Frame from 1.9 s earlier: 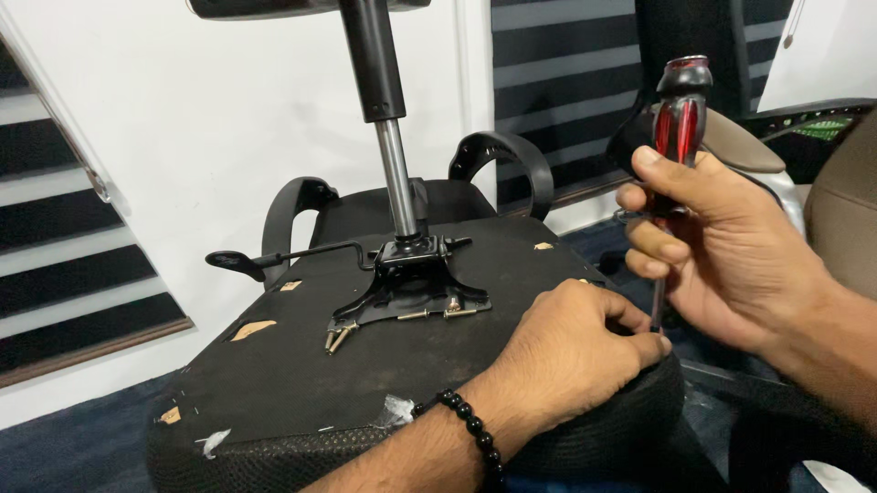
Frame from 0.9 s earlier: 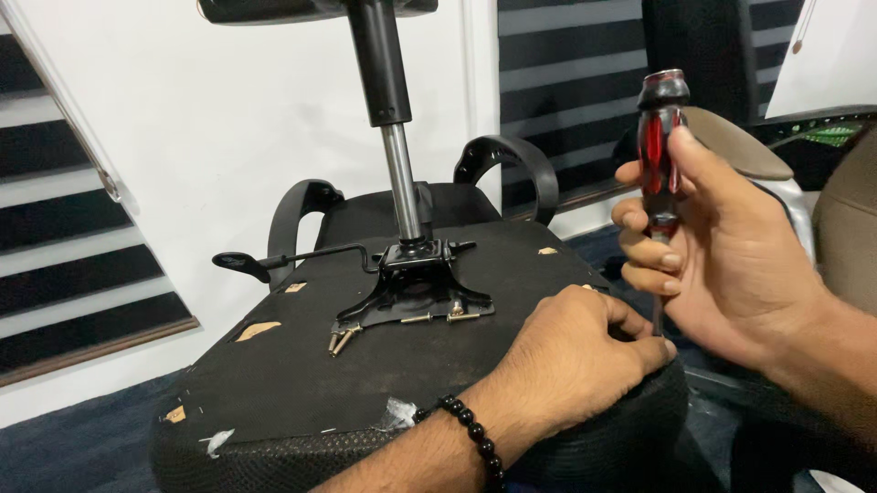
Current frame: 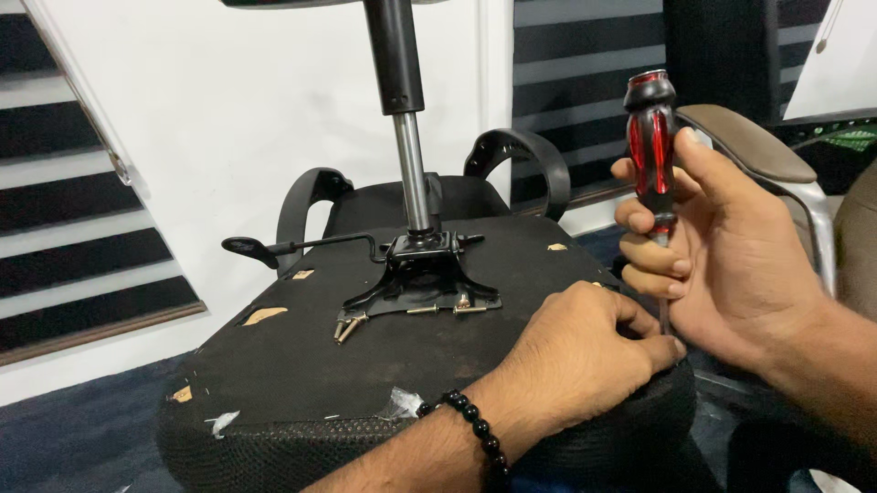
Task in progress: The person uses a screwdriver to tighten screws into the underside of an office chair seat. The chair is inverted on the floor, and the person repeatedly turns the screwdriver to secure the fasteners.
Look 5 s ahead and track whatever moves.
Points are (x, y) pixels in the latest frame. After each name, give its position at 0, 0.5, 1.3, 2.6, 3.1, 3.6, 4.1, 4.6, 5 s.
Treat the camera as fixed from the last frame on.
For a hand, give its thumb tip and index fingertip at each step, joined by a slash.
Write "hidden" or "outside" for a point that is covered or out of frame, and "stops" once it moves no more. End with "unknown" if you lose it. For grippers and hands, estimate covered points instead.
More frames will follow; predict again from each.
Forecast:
red and black screwdriver: (658, 194) (648, 195) (686, 189) (684, 193) (658, 199) stops
right hand: (690, 137)/(623, 180) (671, 162)/(647, 183) (706, 125)/(671, 160) (686, 146)/(671, 178) (693, 134)/(625, 180) (711, 135)/(624, 173) (670, 153)/(661, 182) (696, 146)/(628, 179) (692, 148)/(622, 181)

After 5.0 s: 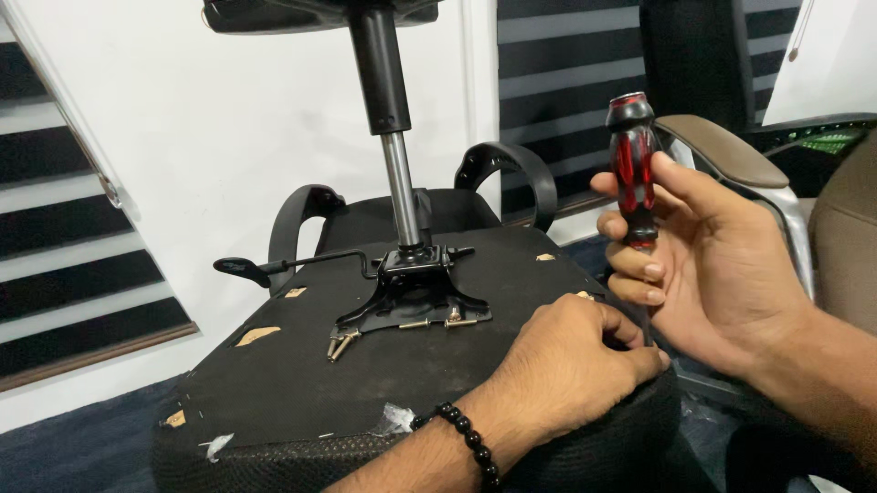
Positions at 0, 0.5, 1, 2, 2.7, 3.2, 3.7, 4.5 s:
red and black screwdriver: (639, 212) (630, 214) (636, 214) (630, 215) (637, 216) (671, 211) (636, 215) (654, 212)
right hand: (666, 161)/(602, 193) (641, 175)/(625, 190) (668, 158)/(603, 200) (651, 169)/(610, 202) (673, 151)/(617, 216) (719, 132)/(630, 210) (670, 156)/(616, 208) (638, 170)/(645, 196)

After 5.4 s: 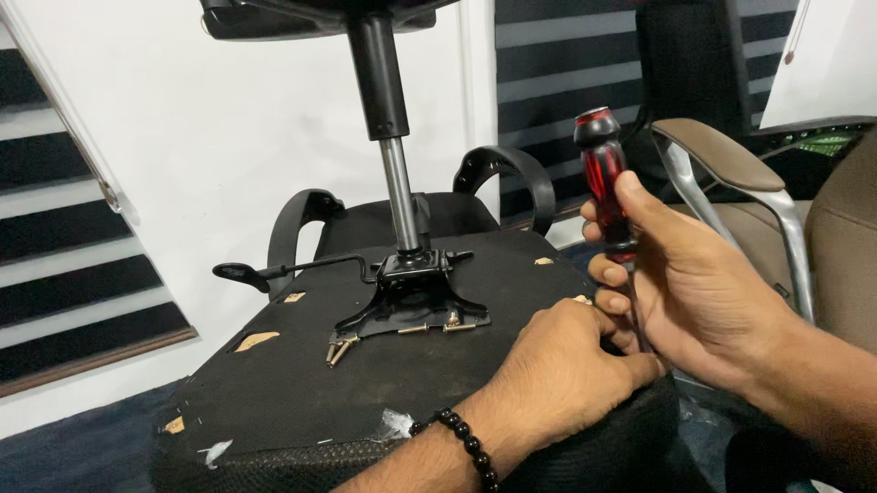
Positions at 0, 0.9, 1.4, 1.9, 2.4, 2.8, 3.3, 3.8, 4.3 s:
red and black screwdriver: (614, 227) (638, 220) (642, 219) (639, 218) (635, 219) (638, 220) (641, 223) (643, 219) (643, 216)
left hand: (660, 377)/(619, 386) (659, 375)/(632, 389) (659, 369)/(637, 375) (650, 376)/(637, 372) (662, 372)/(620, 378) (658, 370)/(632, 386) (655, 374)/(622, 387) (662, 374)/(621, 386) (660, 372)/(626, 374)
right hand: (635, 178)/(594, 222) (670, 156)/(608, 212) (672, 159)/(628, 198) (700, 146)/(610, 203) (668, 162)/(602, 208) (643, 174)/(629, 198) (655, 171)/(613, 207) (692, 161)/(619, 232) (688, 161)/(622, 228)

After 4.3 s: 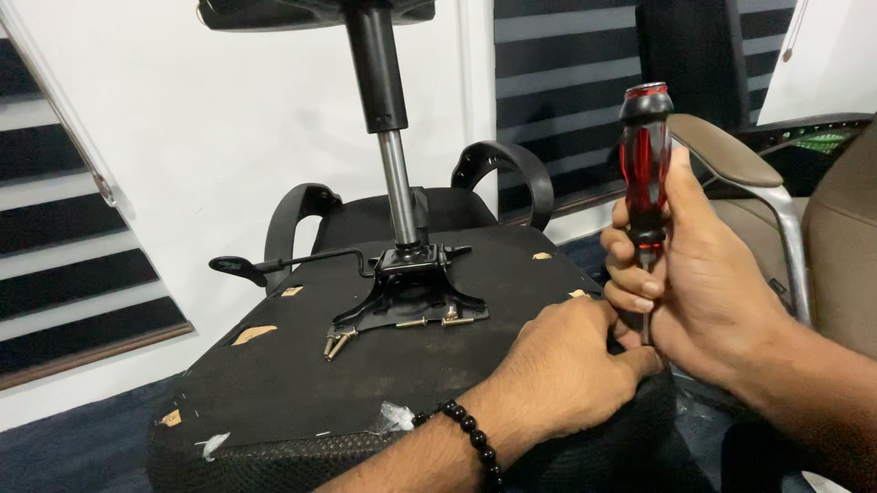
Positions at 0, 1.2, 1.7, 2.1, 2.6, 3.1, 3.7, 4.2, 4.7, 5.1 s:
right hand: (691, 155)/(624, 223) (708, 155)/(639, 232) (654, 162)/(632, 202) (690, 150)/(612, 191) (689, 160)/(611, 210) (703, 146)/(619, 218) (716, 149)/(626, 214) (710, 143)/(622, 211) (690, 158)/(624, 208) (663, 159)/(637, 185)

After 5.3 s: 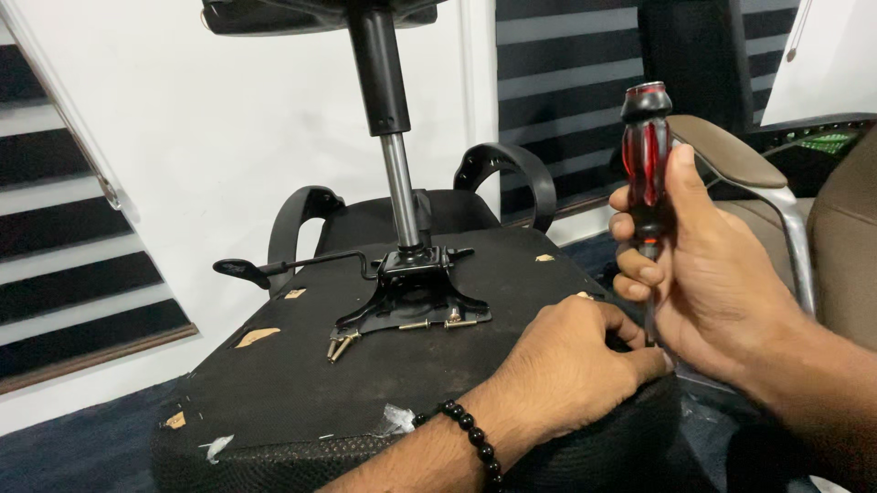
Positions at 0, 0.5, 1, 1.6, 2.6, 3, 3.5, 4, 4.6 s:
red and black screwdriver: (648, 208) (653, 208) (666, 210) (660, 204) (672, 210) (664, 205) (656, 206) (652, 205) (648, 207)
left hand: (667, 373)/(629, 380) (658, 370)/(637, 368) (675, 372)/(631, 352) (666, 372)/(627, 376) (661, 372)/(642, 369) (668, 374)/(628, 376) (663, 367)/(636, 362) stops
right hand: (689, 143)/(616, 201) (652, 159)/(641, 185) (685, 150)/(659, 189) (687, 158)/(640, 208) (705, 151)/(643, 225) (711, 149)/(629, 217) (712, 142)/(621, 217) (701, 148)/(615, 209) (679, 163)/(620, 204)

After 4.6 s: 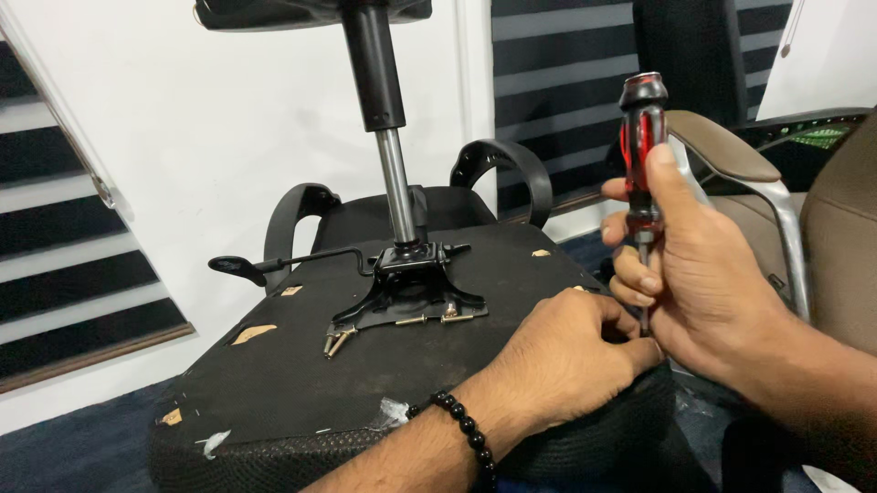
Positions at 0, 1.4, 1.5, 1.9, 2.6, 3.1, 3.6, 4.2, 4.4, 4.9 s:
right hand: (674, 155)/(617, 198) (687, 143)/(608, 198) (668, 152)/(612, 193) (681, 150)/(609, 200) (661, 160)/(616, 201) (683, 147)/(608, 205) (690, 157)/(621, 211) (695, 145)/(613, 207) (685, 144)/(623, 196) (675, 153)/(618, 202)

